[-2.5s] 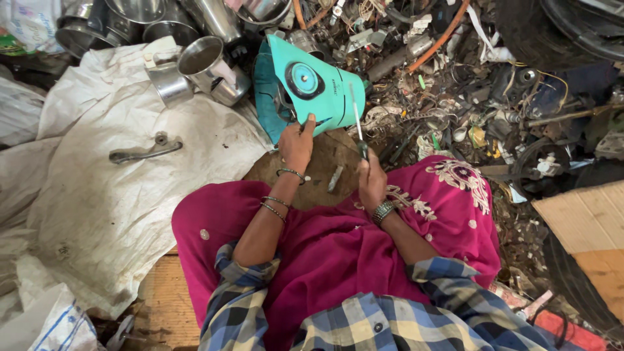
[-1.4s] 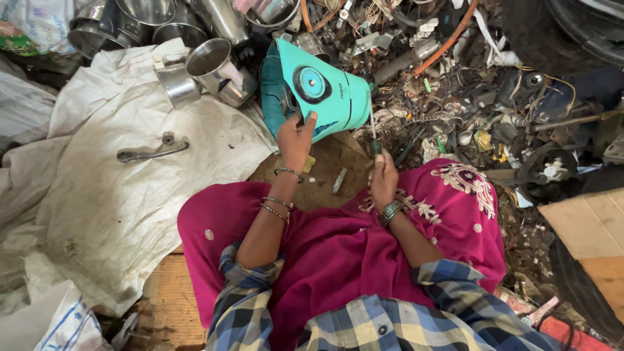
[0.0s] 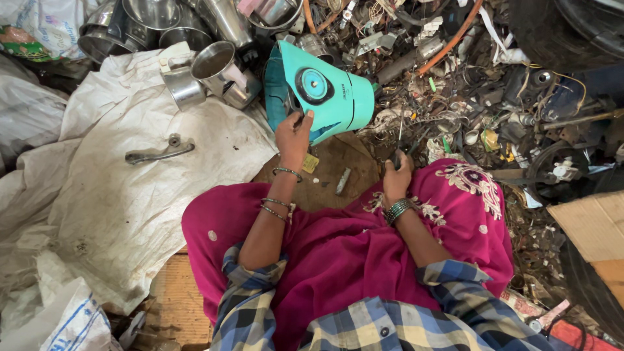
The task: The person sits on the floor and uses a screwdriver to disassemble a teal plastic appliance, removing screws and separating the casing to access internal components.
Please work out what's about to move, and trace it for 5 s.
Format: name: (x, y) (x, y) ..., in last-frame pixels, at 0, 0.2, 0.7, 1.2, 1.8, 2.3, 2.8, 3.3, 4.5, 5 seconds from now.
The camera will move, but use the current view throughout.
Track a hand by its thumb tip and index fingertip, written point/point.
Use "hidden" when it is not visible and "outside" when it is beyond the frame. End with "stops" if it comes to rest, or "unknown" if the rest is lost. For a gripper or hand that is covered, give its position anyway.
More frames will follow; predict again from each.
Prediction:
flat metal blade tool with dark handle: (413, 147) (413, 147) (413, 147) (413, 147) (413, 147) (413, 147) (424, 136) (375, 132) (374, 122) (371, 128)
left hand: (311, 113)/(301, 129) (310, 113)/(301, 127) (310, 111)/(307, 115) (311, 111)/(309, 113) (331, 147)/(315, 137) (322, 148)/(304, 141) (328, 144)/(306, 137) (329, 137)/(309, 134) (333, 133)/(309, 139) (329, 124)/(322, 121)
right hand: (389, 161)/(398, 150) (386, 161)/(394, 150) (377, 164)/(384, 154) (376, 165)/(382, 155) (389, 159)/(401, 149) (404, 145)/(411, 142) (409, 144)/(420, 139) (371, 151)/(381, 137) (383, 142)/(385, 128) (376, 146)/(380, 135)

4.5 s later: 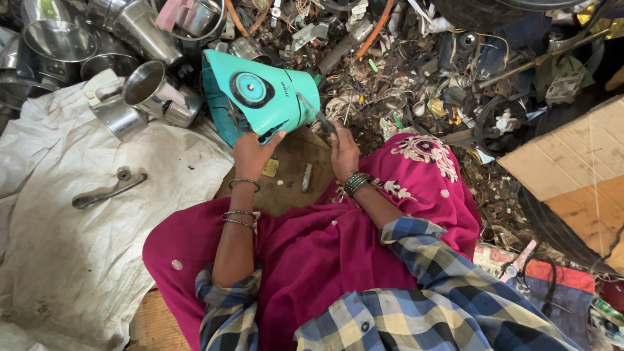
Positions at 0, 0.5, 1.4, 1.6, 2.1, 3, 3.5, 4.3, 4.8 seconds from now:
screwdriver with dark green handle: (344, 133) (344, 133) (344, 133) (344, 133) (339, 131) (321, 131) (314, 130) (320, 123) (314, 138)
flat metal blade tool with dark handle: (320, 116) (318, 123) (363, 105) (374, 118) stops
left hand: (284, 134)/(262, 145) (276, 127)/(270, 125) (279, 129)/(267, 132) (280, 132)/(269, 126) (282, 133)/(269, 125) (278, 127)/(269, 127) (268, 120)/(268, 130) (268, 119)/(268, 122) (264, 117)/(265, 117)
right hand: (334, 133)/(333, 119) (329, 139)/(330, 127) (366, 121)/(372, 104) (366, 125)/(368, 118) (340, 144)/(351, 127) (336, 150)/(336, 138) (318, 148)/(325, 136) (331, 142)/(331, 127) (323, 144)/(312, 138)

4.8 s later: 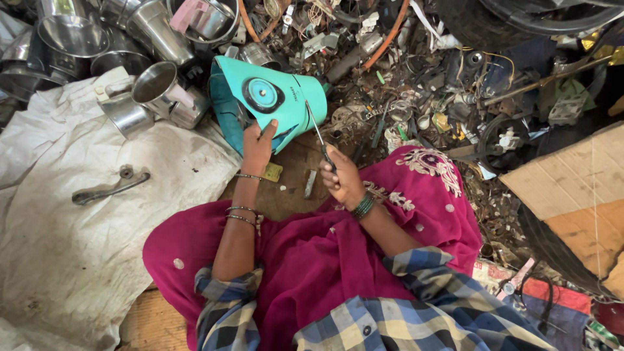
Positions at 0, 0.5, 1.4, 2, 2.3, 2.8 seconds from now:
screwdriver with dark green handle: (322, 143) (348, 129) (364, 130) (360, 142) stops
left hand: (274, 121)/(275, 120) (285, 134)/(279, 136) (284, 135)/(280, 135) (284, 134)/(279, 134) (284, 133)/(280, 134) (286, 148)/(265, 156)
right hand: (331, 150)/(320, 143) (353, 140)/(352, 128) (362, 144)/(368, 127) (356, 164)/(357, 147) stops

